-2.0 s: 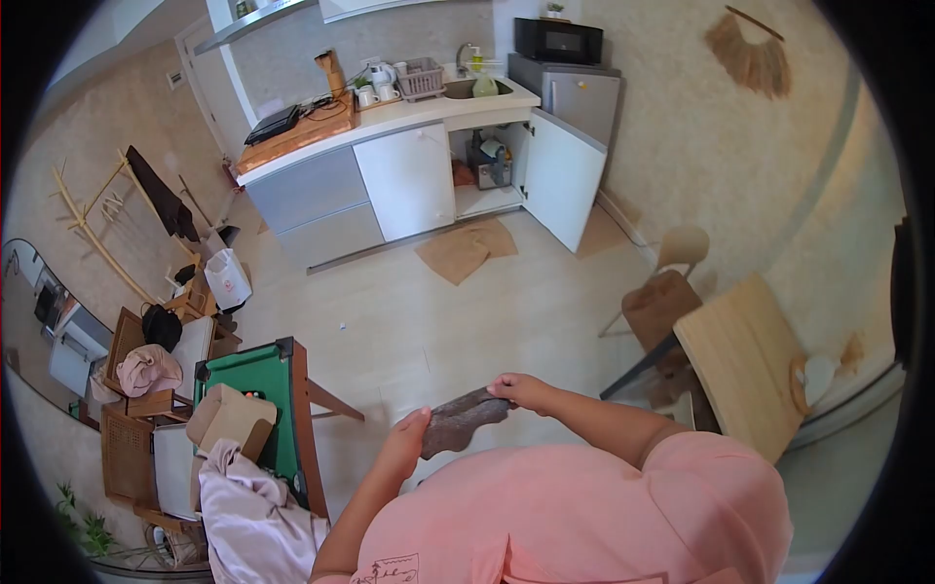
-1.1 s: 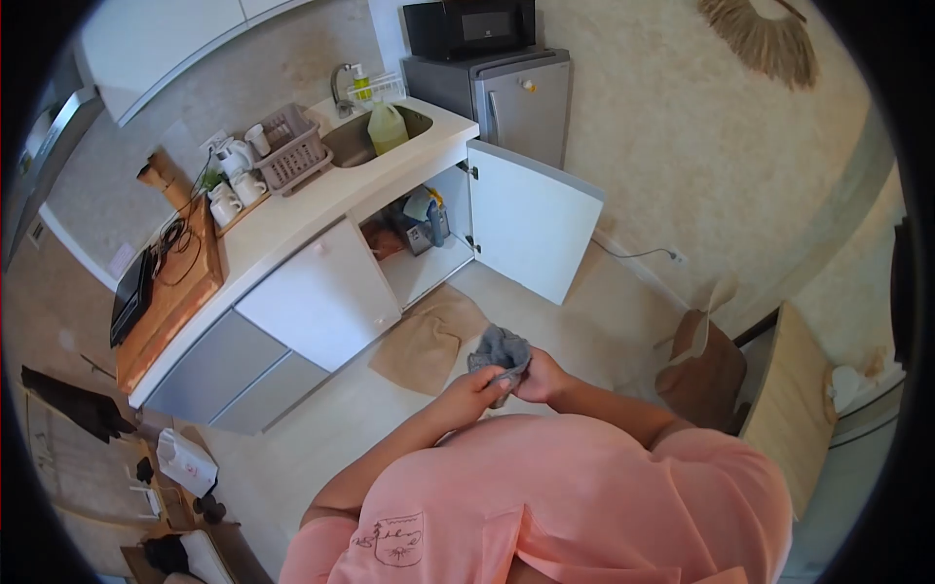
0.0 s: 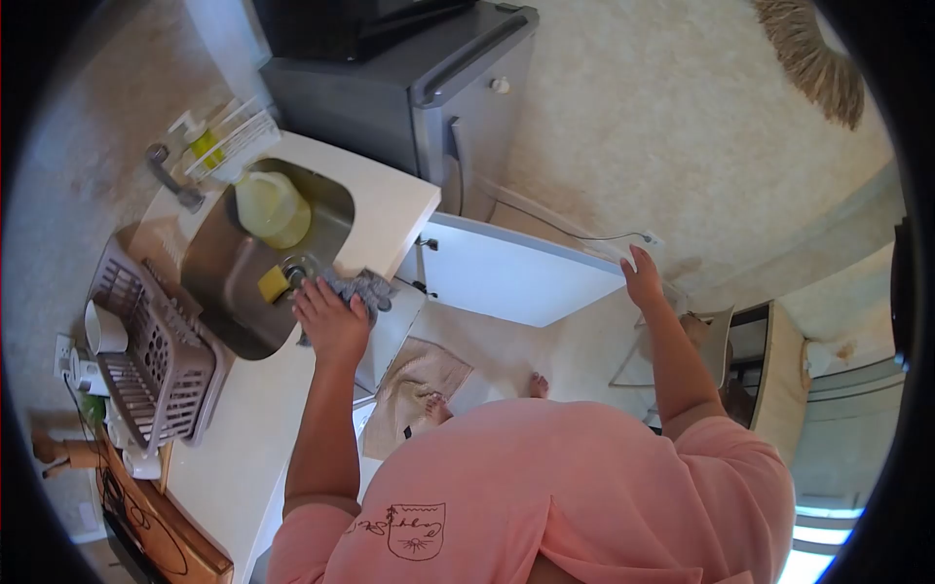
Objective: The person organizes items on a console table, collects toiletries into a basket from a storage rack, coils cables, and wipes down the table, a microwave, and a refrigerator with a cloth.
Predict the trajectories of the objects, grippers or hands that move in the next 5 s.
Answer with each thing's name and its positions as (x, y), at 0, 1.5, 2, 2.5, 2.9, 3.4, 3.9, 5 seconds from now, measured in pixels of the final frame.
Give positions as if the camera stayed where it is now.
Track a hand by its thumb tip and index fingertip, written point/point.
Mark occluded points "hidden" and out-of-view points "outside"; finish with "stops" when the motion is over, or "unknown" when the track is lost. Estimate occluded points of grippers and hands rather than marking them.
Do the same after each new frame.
grey cleaning cloth: (359, 296) (521, 447) (471, 403) (462, 278) (460, 175) (435, 222) (439, 171) (466, 188)
white cabinet door: (519, 273) (447, 334) (431, 322) (412, 282) (424, 273) stops
left hand: (352, 298)/(315, 281) (466, 440)/(486, 406) (439, 396)/(452, 381) (440, 262)/(444, 256) (426, 187)/(423, 162) (423, 190)/(424, 176) (426, 191)/(428, 178) (430, 185)/(427, 180)
right hand: (619, 260)/(629, 244) (569, 375)/(556, 353) (499, 204)/(486, 198) (487, 245)/(472, 270) (463, 177)/(456, 176) (443, 207)/(438, 211) (451, 163)/(441, 168) (448, 199)/(464, 180)

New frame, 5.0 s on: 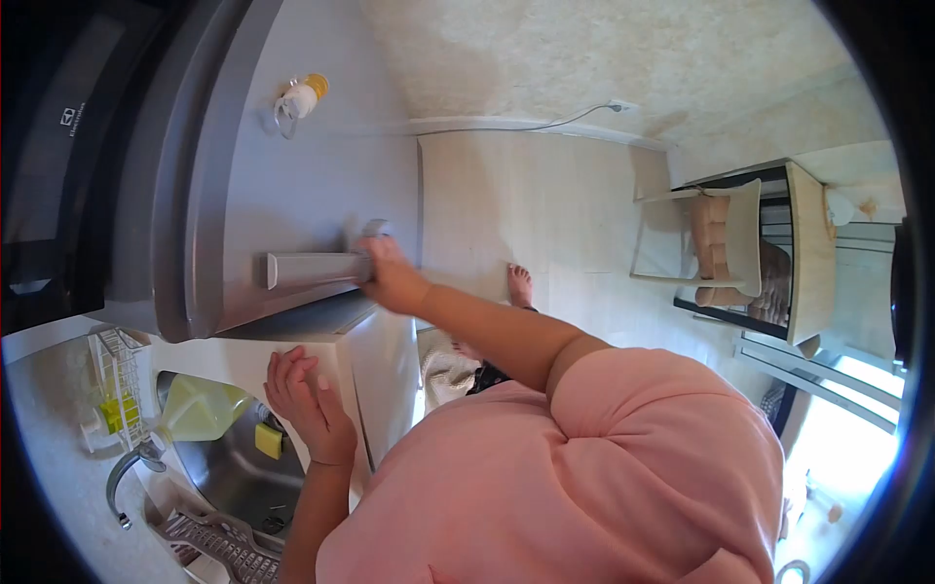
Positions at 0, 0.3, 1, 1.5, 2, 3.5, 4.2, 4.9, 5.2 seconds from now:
grey cleaning cloth: (368, 251) (351, 241) (333, 256) (344, 259) (599, 148) outside outside hidden hidden
grey refrigerator door: (314, 175) (314, 175) (321, 141) (317, 129) (455, 64) outside hidden hidden hidden
left hand: (320, 380)/(311, 361) (325, 375)/(316, 357) (323, 384)/(307, 366) (315, 389)/(290, 379) (321, 381)/(295, 373) (249, 120)/(260, 96) (144, 392)/(138, 380) unknown
right hand: (355, 285)/(358, 243) (345, 278)/(339, 246) (343, 289)/(325, 255) (349, 290)/(327, 252) (600, 159)/(578, 135) outside outside unknown

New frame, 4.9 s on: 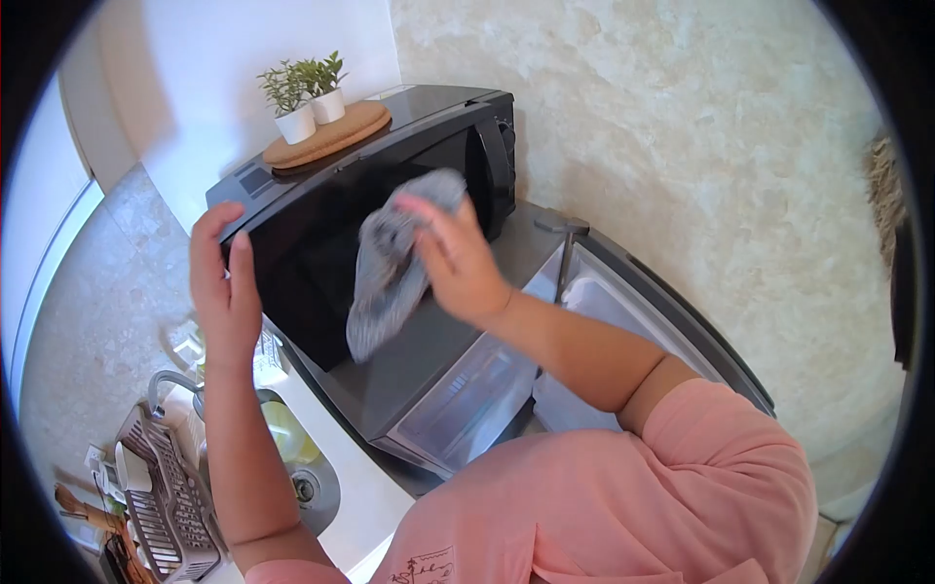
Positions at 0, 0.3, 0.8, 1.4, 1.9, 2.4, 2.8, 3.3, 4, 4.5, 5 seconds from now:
grey cleaning cloth: (392, 255) (438, 141) (388, 168) (312, 269) (445, 177) (480, 227) (452, 253) (424, 269) (500, 154) (580, 249) (601, 287)
black microwave door: (358, 248) (358, 248) (358, 248) (358, 248) (358, 248) (358, 248) (358, 248) (358, 248) (380, 234) (449, 258) (473, 286)
left hand: (237, 236)/(237, 211) (234, 232)/(247, 222) (225, 244)/(242, 219) (223, 249)/(242, 222) (222, 246)/(239, 221) (229, 245)/(245, 223) (229, 244)/(245, 225) (227, 242)/(243, 224) (293, 261)/(266, 235) (498, 323)/(502, 249) (502, 339)/(506, 263)
right hand: (420, 239)/(405, 204) (439, 141)/(448, 104) (383, 187)/(377, 133) (292, 310)/(259, 277) (430, 196)/(423, 166) (477, 242)/(479, 225) (443, 275)/(442, 263) (434, 284)/(436, 275) (483, 175)/(512, 137) (566, 267)/(587, 232) (588, 310)/(606, 272)

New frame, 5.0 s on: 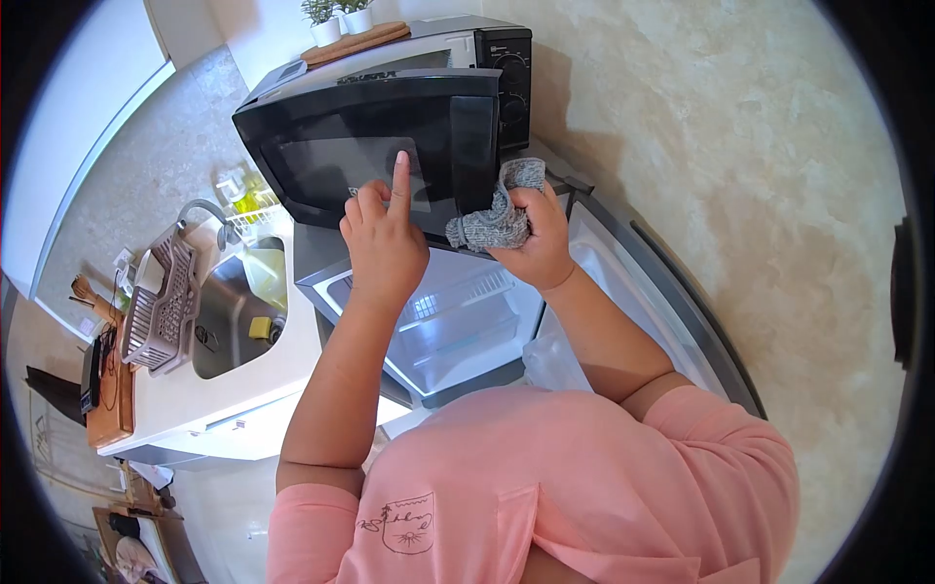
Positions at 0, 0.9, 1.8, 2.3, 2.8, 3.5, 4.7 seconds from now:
grey cleaning cloth: (498, 215) (519, 195) (407, 162) (395, 165) (431, 359) (495, 348) (260, 175)
black microwave door: (365, 168) (360, 179) (360, 170) (359, 175) (357, 190) (289, 261) (220, 284)
left hand: (396, 229)/(401, 157) (393, 240)/(393, 166) (392, 140)/(373, 135) (378, 137)/(362, 138) (443, 345)/(419, 341) (360, 345)/(375, 333) (176, 429)/(189, 373)
right hand: (480, 234)/(504, 198) (528, 188)/(513, 164) (507, 169)/(498, 141) (494, 193)/(486, 161) (506, 236)/(488, 208) (481, 315)/(472, 326) (244, 218)/(231, 201)

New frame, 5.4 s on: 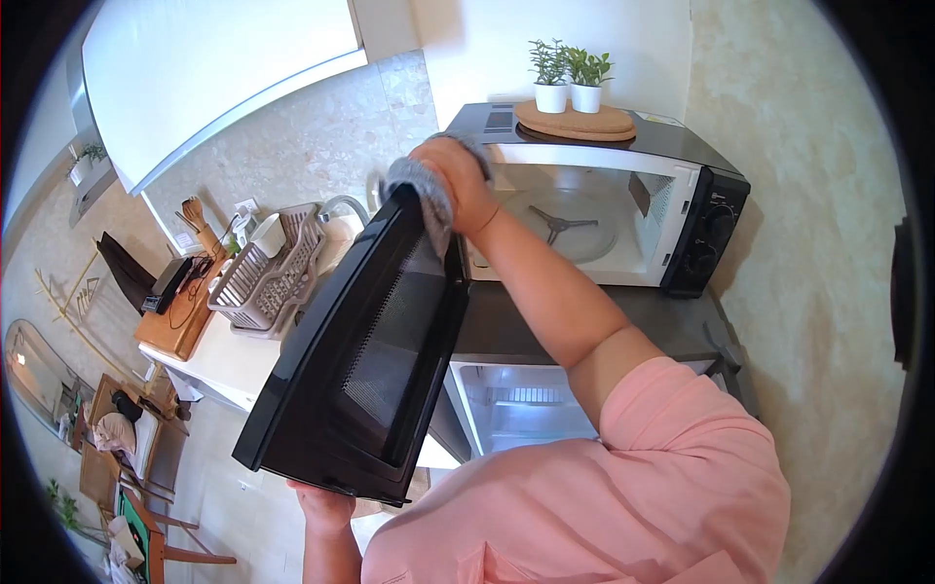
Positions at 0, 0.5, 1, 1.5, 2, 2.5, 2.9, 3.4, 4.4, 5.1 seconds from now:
grey cleaning cloth: (421, 190) (359, 265) (387, 234) (305, 369) (409, 214) (343, 321) (408, 425) (454, 310) (473, 232) (480, 215)
black microwave door: (373, 343) (355, 375) (350, 368) (354, 403) (356, 354) (346, 337) (356, 322) (352, 320) (355, 328) (351, 344)
left hand: (283, 477)/(303, 422) (272, 519)/(246, 445) outside outside outside (256, 475)/(247, 447) (305, 475)/(299, 446) (334, 470)/(290, 465) (340, 487)/(297, 465) (308, 500)/(280, 485)
right hand: (417, 181)/(410, 172) (359, 233)/(363, 226) (378, 188)/(378, 184) (278, 339)/(294, 322) (402, 176)/(403, 176) (343, 426)/(329, 371) (404, 461)/(385, 437) (445, 318)/(442, 294) (477, 203)/(462, 208) (476, 191)/(472, 189)

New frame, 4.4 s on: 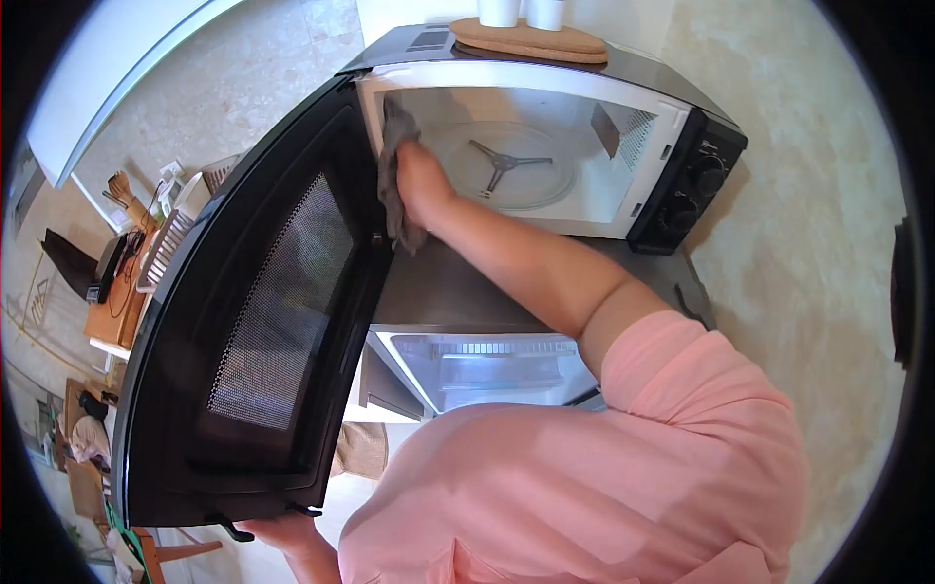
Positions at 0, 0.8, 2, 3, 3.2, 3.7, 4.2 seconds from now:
grey cleaning cloth: (396, 175) (410, 153) (442, 110) (561, 130) (568, 154) (619, 263) (650, 274)
black microwave door: (263, 307) (269, 320) (274, 323) (292, 309) (287, 301) (293, 295) (294, 295)
left hand: (271, 499)/(224, 479) (247, 510)/(219, 495) (264, 510)/(229, 498) (288, 523)/(255, 472) (279, 525)/(260, 462) (257, 514)/(267, 458) (267, 512)/(262, 446)
right hand: (399, 139)/(383, 146) (405, 124)/(401, 123) (459, 104)/(455, 100) (567, 156)/(574, 141) (584, 187)/(583, 170) (640, 233)/(628, 220) (643, 272)/(661, 255)

